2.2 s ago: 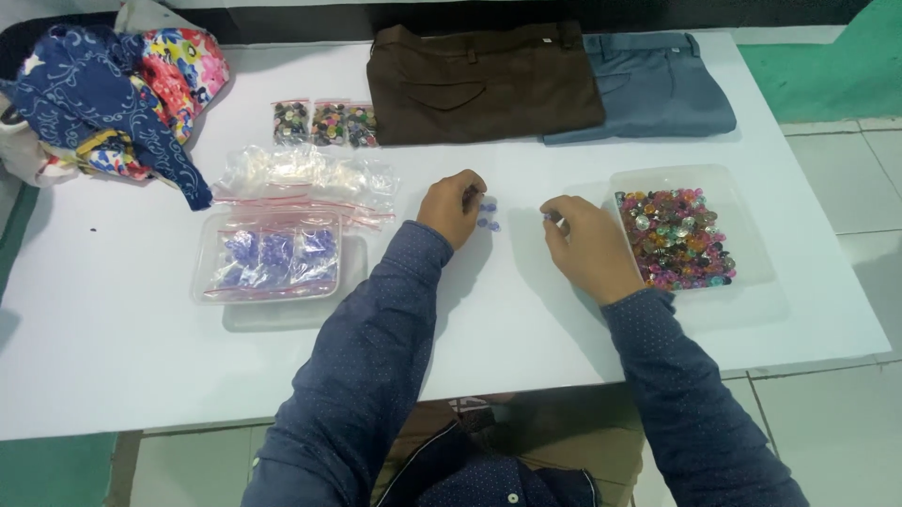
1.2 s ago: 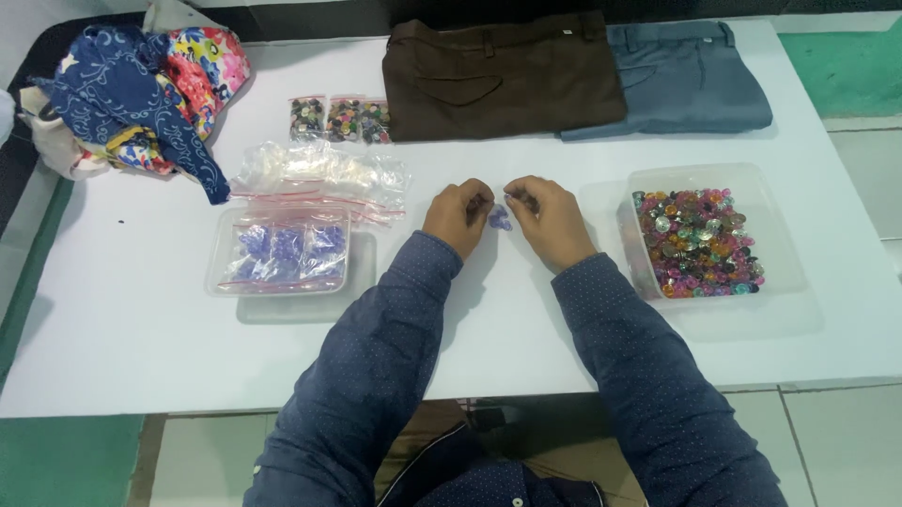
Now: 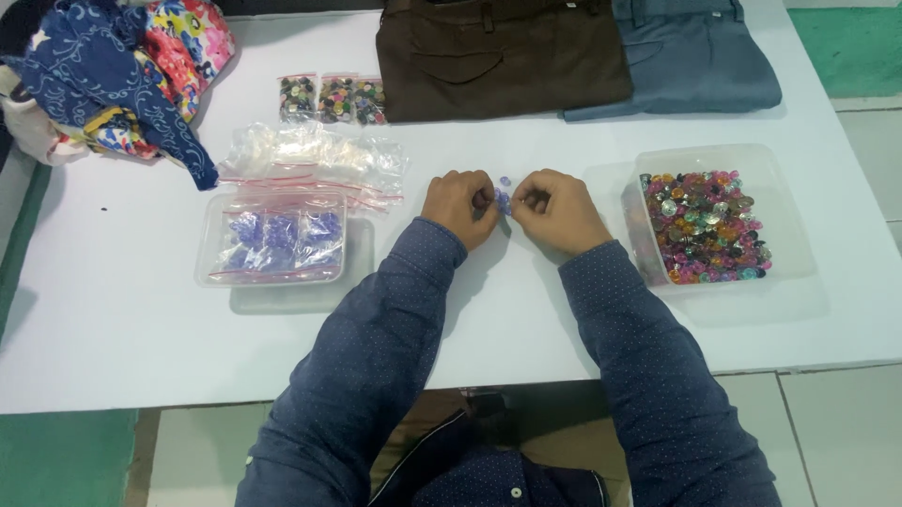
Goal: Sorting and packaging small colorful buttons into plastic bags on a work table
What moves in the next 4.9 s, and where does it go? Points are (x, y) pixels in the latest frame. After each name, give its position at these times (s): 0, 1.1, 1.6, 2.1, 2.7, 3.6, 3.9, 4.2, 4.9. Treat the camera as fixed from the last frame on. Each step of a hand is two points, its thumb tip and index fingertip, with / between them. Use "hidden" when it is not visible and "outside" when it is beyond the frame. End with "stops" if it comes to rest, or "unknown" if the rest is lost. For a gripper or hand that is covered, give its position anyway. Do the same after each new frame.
left hand: (493, 205)/(491, 201) (489, 204)/(492, 196) (483, 191)/(493, 175) (484, 196)/(489, 188) (498, 200)/(495, 190) (507, 207)/(493, 174) (502, 196)/(487, 188) (532, 211)/(518, 223) (652, 224)/(664, 232)
right hand: (514, 206)/(513, 201) (518, 197)/(508, 193) (518, 181)/(509, 169) (517, 193)/(508, 186) (520, 198)/(514, 187) (517, 212)/(519, 186) (528, 218)/(533, 193) (543, 262)/(544, 235) (672, 324)/(697, 300)

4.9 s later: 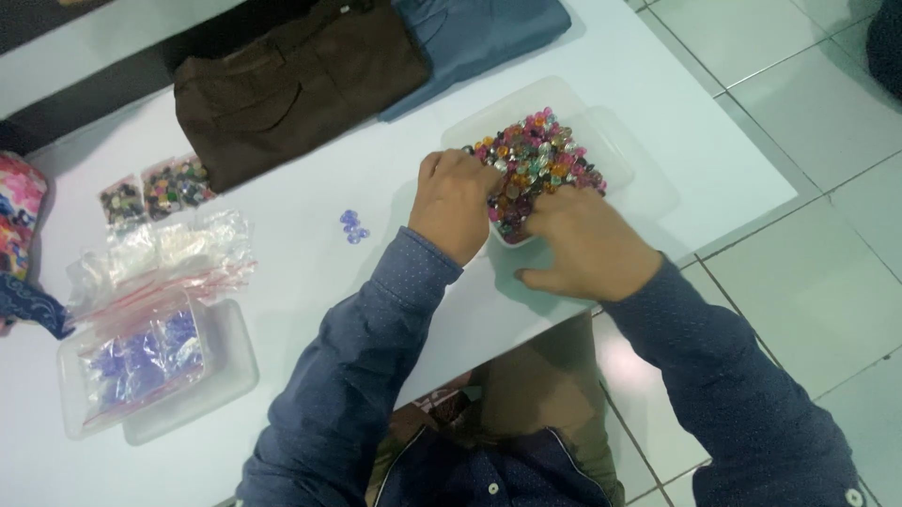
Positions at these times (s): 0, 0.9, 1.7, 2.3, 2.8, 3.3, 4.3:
left hand: (476, 190)/(492, 192) (479, 176)/(494, 167) (483, 176)/(499, 182) (489, 176)/(499, 189) (490, 175)/(497, 186) (492, 172)/(503, 171) (500, 161)/(499, 147)
right hand: (522, 278)/(537, 246) (538, 224)/(541, 179) (567, 157)/(539, 160) (569, 157)/(546, 157) (540, 143)/(530, 138) (521, 149)/(519, 145) (546, 164)/(539, 158)

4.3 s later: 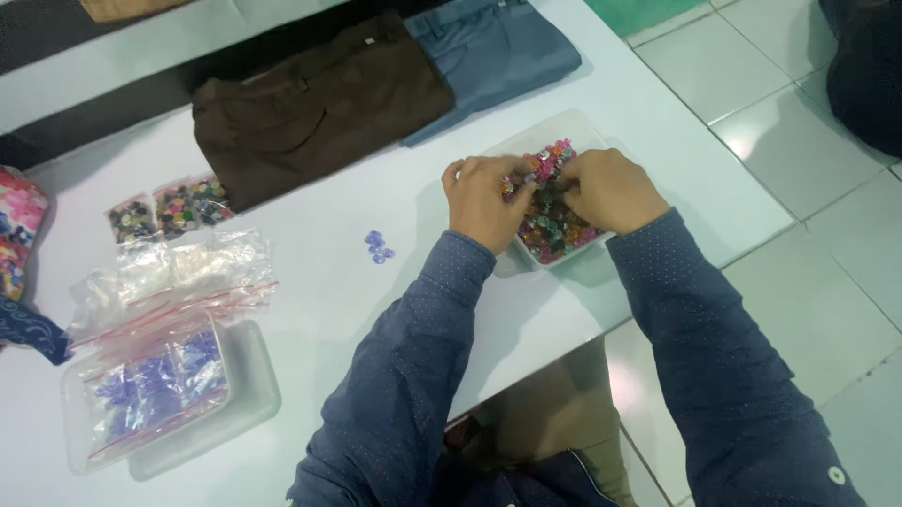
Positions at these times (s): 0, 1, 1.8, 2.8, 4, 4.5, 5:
left hand: (530, 188)/(529, 175) (521, 189)/(523, 178) (524, 177)/(528, 166) (380, 277)/(380, 265) (368, 276)/(372, 261) (370, 273)/(366, 250) (370, 273)/(363, 250)
right hand: (572, 191)/(563, 186) (574, 159)/(560, 150) (545, 175)/(535, 159) (395, 268)/(387, 260) (403, 258)/(382, 252) (400, 253)/(375, 244) (394, 256)/(362, 240)

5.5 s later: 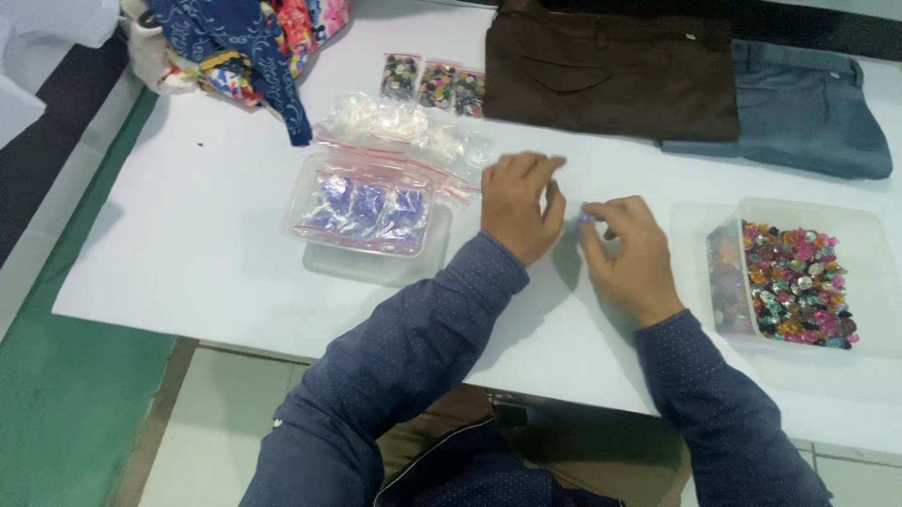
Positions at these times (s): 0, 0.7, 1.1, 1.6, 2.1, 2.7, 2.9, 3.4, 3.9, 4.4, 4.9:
small clear zip bag: hidden hidden hidden (513, 157) (518, 142) (591, 134) (635, 113) (612, 121) (593, 122) (576, 137) (603, 148)
left hand: (551, 188)/(562, 164) (454, 130)/(454, 115) (459, 126)/(463, 111) (502, 174)/(524, 142) (447, 116)/(458, 114) (594, 158)/(582, 147) (606, 142)/(605, 135) (596, 151)/(596, 147) (601, 153)/(597, 155) (605, 152)/(594, 161) (603, 160)/(593, 167)
right hand: (586, 223)/(583, 208) (482, 195)/(480, 201) (497, 191)/(493, 189) (546, 177)/(542, 176) (551, 168)/(545, 170) (618, 153)/(616, 153) (615, 162)/(609, 158) (597, 171)/(603, 157) (593, 173)/(603, 159) (606, 169)/(602, 158) (628, 156)/(623, 157)

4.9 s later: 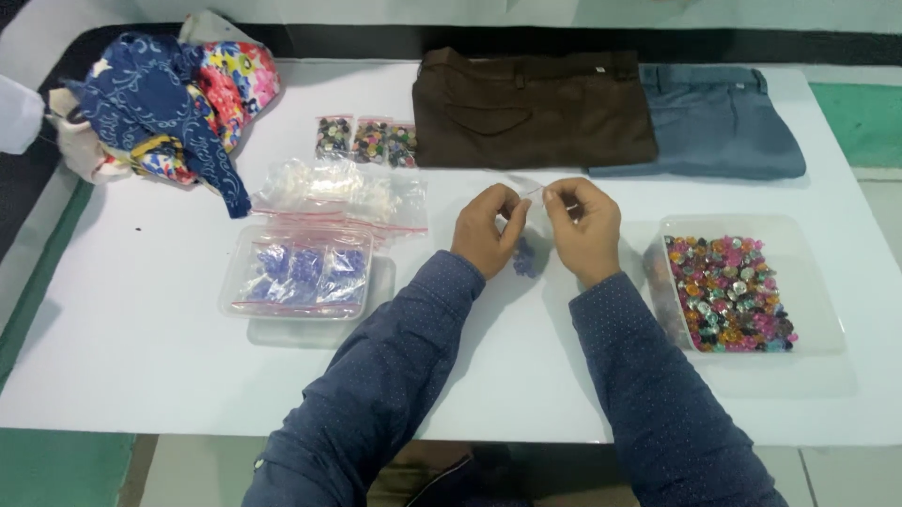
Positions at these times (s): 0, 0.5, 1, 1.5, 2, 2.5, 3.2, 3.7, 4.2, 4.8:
small clear zip bag: (521, 190) (519, 201) (518, 195) (524, 195) (522, 202) (521, 199) (508, 194) (509, 195) (523, 209) (507, 199)
bunch of purple buttons: (523, 258) (523, 258) (523, 258) (523, 258) (523, 258) (523, 258) (527, 258) (530, 257) (531, 199) (503, 209)
left hand: (523, 201)/(516, 209) (518, 196)/(520, 184) (513, 204)/(520, 173) (542, 213)/(531, 160) (539, 220)/(530, 174) (538, 219)/(530, 178) (530, 206)/(510, 165) (531, 207)/(508, 164) (545, 221)/(523, 175) (531, 207)/(506, 166)
right hand: (547, 194)/(542, 196) (524, 210)/(531, 189) (534, 189)/(531, 185) (542, 187)/(541, 185) (539, 192)/(543, 186) (543, 191)/(545, 187) (531, 243)/(527, 236) (533, 232)/(529, 221) (540, 185)/(544, 176) (516, 260)/(532, 247)

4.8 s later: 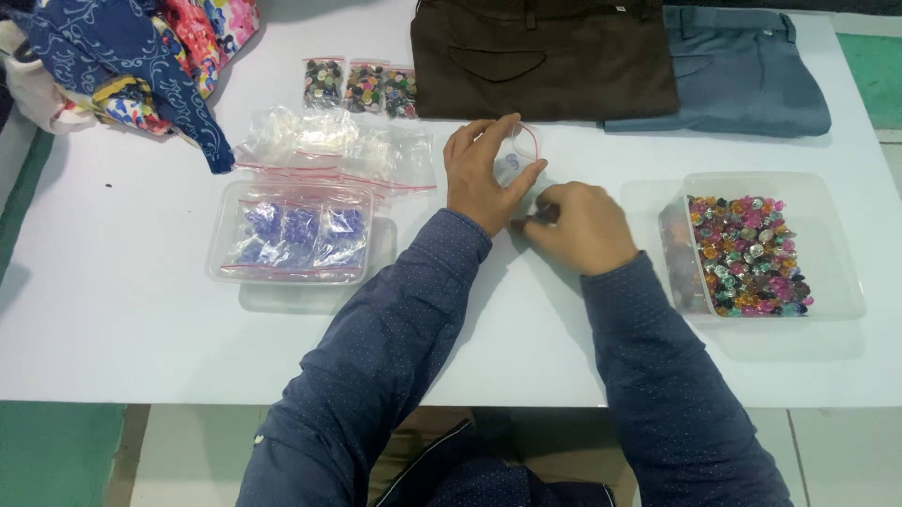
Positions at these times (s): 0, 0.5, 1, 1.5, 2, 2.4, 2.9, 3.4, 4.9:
small clear zip bag: (517, 152) (512, 148) (522, 154) (533, 166) (552, 164) (549, 170) (532, 162) (526, 160) (523, 165)
bunch of purple buttons: (510, 165) (511, 167) (513, 169) (528, 173) (533, 172) (527, 173) (518, 176) (513, 174) (508, 179)
left hand: (543, 162)/(517, 115) (542, 155)/(512, 118) (548, 167)/(525, 121) (557, 181)/(545, 132) (542, 181)/(537, 130) (564, 194)/(564, 135) (562, 175)/(537, 128) (555, 169)/(531, 128) (551, 173)/(526, 127)
right hand: (525, 219)/(541, 206) (526, 217)/(528, 208) (562, 155)/(560, 151) (553, 155)/(560, 142) (574, 153)/(570, 152) (565, 160)/(560, 166) (581, 167)/(564, 167) (546, 237)/(539, 230) (538, 242)/(534, 235)

